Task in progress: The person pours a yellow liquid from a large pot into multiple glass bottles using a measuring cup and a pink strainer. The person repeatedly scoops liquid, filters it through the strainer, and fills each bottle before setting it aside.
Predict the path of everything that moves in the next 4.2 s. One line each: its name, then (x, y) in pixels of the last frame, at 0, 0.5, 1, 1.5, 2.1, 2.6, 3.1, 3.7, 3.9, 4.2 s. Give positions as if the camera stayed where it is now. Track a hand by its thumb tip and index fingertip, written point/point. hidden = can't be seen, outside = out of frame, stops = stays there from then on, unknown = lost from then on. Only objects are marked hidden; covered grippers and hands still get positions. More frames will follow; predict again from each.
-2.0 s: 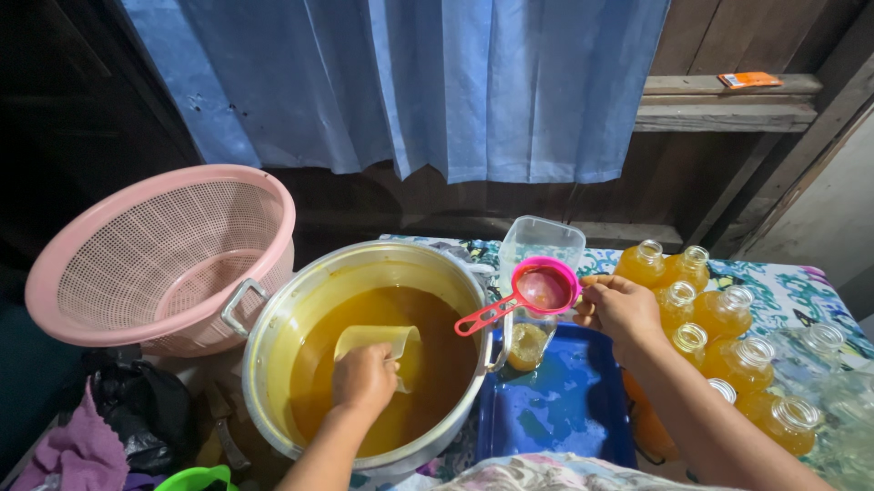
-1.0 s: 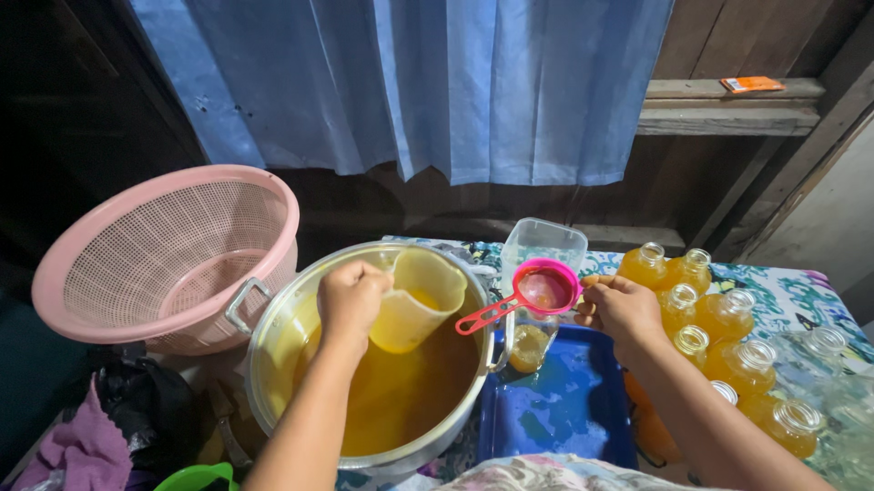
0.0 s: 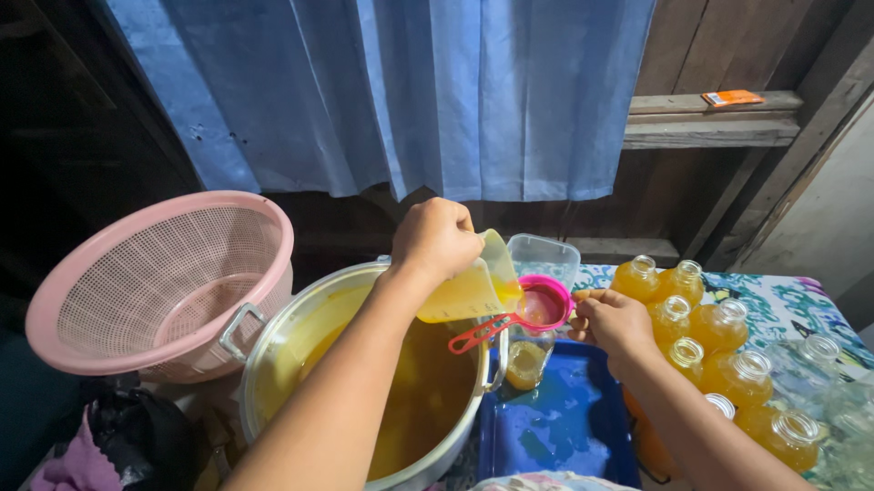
translucent plastic measuring cup: (468, 282) (474, 283) (476, 284) (480, 282) (482, 280) (483, 277) (482, 269) (491, 257) (497, 252) (511, 264)
left hand: (467, 237)/(467, 245) (473, 241)/(473, 245) (475, 244)/(477, 245) (478, 243)/(482, 243) (484, 243)/(489, 243) (495, 240)/(501, 242) (509, 244)/(515, 244) (530, 260)/(540, 263) (533, 264)/(544, 267) (519, 247)/(513, 247)

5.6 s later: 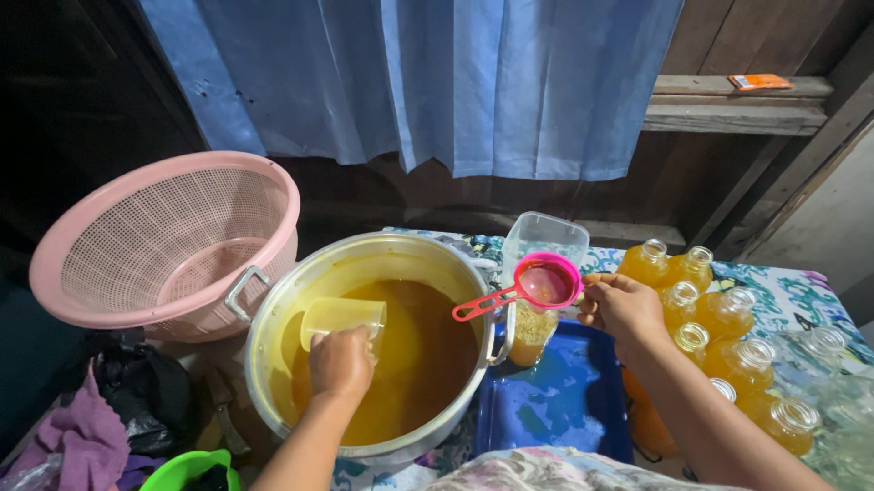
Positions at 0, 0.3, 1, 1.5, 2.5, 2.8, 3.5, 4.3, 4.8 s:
translucent plastic measuring cup: (344, 325) (352, 332) (402, 348) (406, 319) (468, 260) (474, 264) (487, 264) stops
left hand: (364, 344)/(369, 344) (370, 358)/(375, 354) (387, 343)/(383, 346) (372, 301)/(377, 304) (459, 219)/(456, 224) (474, 216)/(472, 224) (492, 220)/(493, 226) (496, 223)/(497, 224) (499, 223)/(502, 224)

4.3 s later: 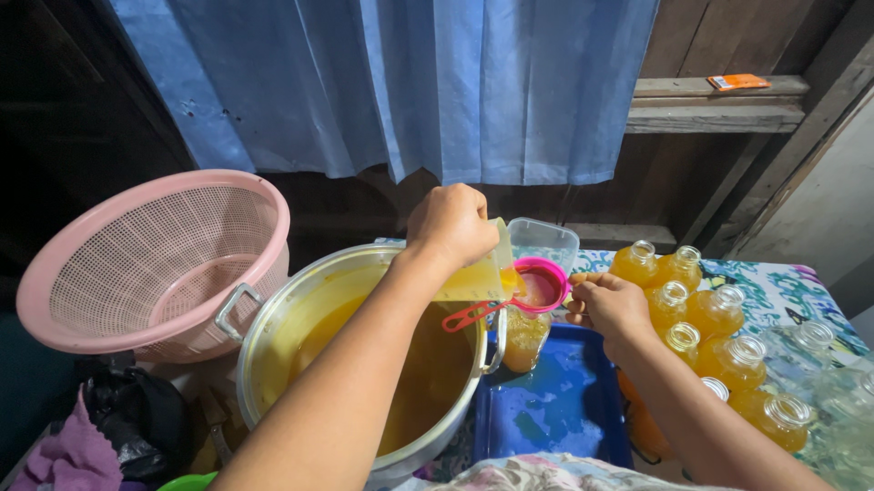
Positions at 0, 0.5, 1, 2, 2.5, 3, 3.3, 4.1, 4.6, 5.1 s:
translucent plastic measuring cup: (472, 267) (473, 267) (476, 264) (481, 248) (485, 240) (473, 253) (404, 273) (352, 350) (387, 335) (445, 254)
left hand: (478, 228)/(480, 229) (481, 228)/(484, 229) (491, 226)/(494, 226) (519, 239)/(518, 232) (526, 253)/(532, 248) (455, 221)/(457, 220) (371, 251)/(372, 256) (376, 360)/(375, 361) (366, 309)/(359, 320) (435, 217)/(429, 221)

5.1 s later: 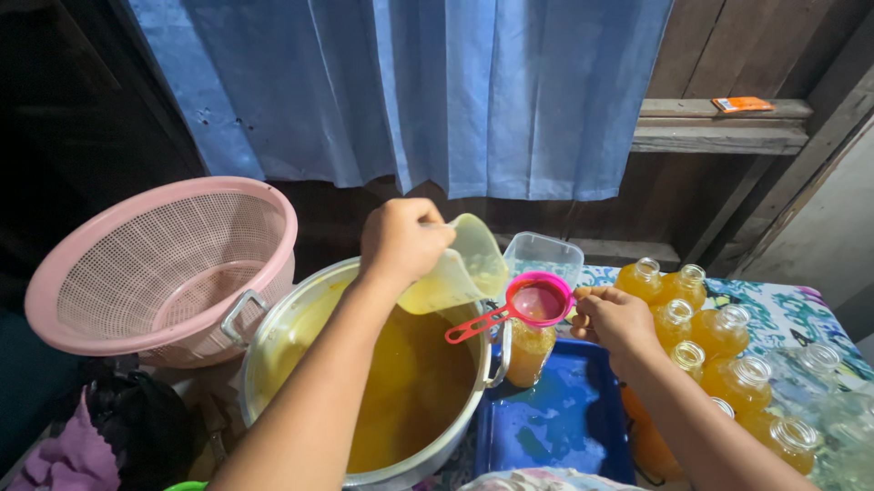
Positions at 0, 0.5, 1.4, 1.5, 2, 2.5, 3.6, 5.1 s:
translucent plastic measuring cup: (453, 267) (497, 271) (495, 261) (496, 258) (504, 259) (402, 291) (390, 362) (492, 276)
left hand: (444, 230)/(439, 234) (508, 238)/(512, 238) (533, 254)/(538, 252) (534, 256)/(539, 255) (535, 248)/(536, 252) (377, 263)/(374, 272) (383, 353)/(384, 355) (510, 240)/(509, 238)

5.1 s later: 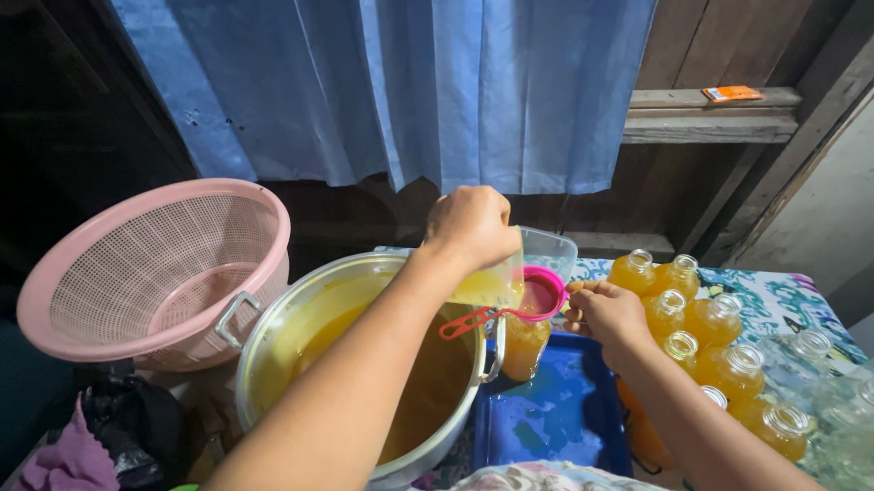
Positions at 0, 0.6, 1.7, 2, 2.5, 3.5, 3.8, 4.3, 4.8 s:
translucent plastic measuring cup: (483, 271) (483, 268) (430, 259) (437, 261) (500, 266) (555, 427) (524, 416) (523, 400) (527, 407)
pink strainer with funnel: (537, 295) (537, 294) (537, 290) (547, 279) (599, 327) (589, 448) (581, 441) stops
clear glass bottle: (523, 349) (523, 349) (523, 349) (523, 349) (523, 349) (523, 349) (523, 349) (523, 349) (534, 333)
left hand: (501, 235)/(500, 233) (511, 238)/(513, 236) (392, 239)/(391, 251) (396, 243)/(395, 254) (453, 240)/(452, 248) (529, 415)/(532, 409) (503, 437)/(503, 426) (496, 428)/(491, 421) (574, 456)/(547, 440)
right hand: (574, 295)/(568, 291) (574, 293)/(568, 290) (582, 292)/(574, 285) (593, 283)/(585, 275) (645, 308)/(630, 299) (605, 406)/(596, 397) (599, 399)/(590, 392) (569, 347)/(575, 332) (527, 328)/(535, 304)

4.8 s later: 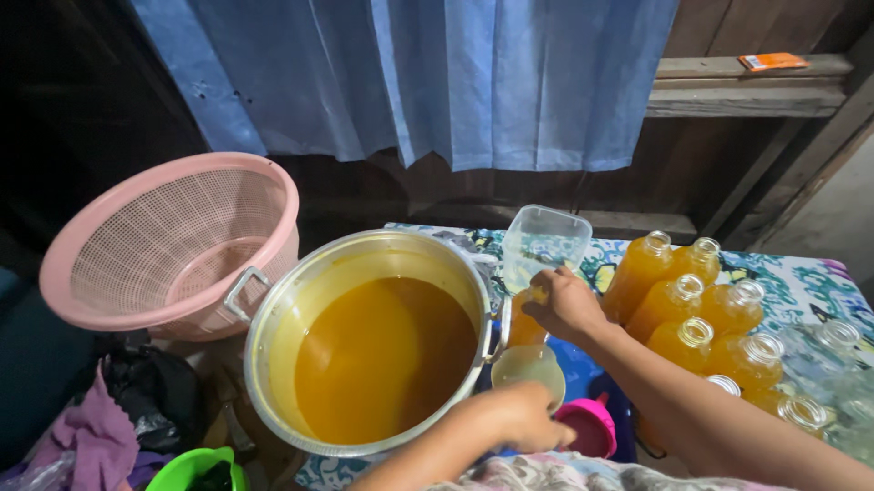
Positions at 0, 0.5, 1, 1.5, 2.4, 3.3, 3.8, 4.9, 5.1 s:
clear glass bottle: (529, 316) (568, 297) (637, 286) (586, 361) (614, 359) (701, 459) (696, 465) (720, 475) (720, 475)
left hand: (568, 438)/(542, 422) (565, 332)/(560, 321) (590, 326)/(595, 307) (576, 342)/(579, 325) (581, 357)/(583, 346) (636, 391)/(632, 377) (647, 396)/(643, 382) (759, 419)/(756, 367) (744, 412)/(738, 376)
right hand: (527, 309)/(536, 285) (568, 285)/(585, 273) (672, 248)/(692, 238) (606, 333)/(639, 314) (629, 328)/(666, 310) (711, 436)/(725, 405) (706, 449)/(721, 414) outside outside

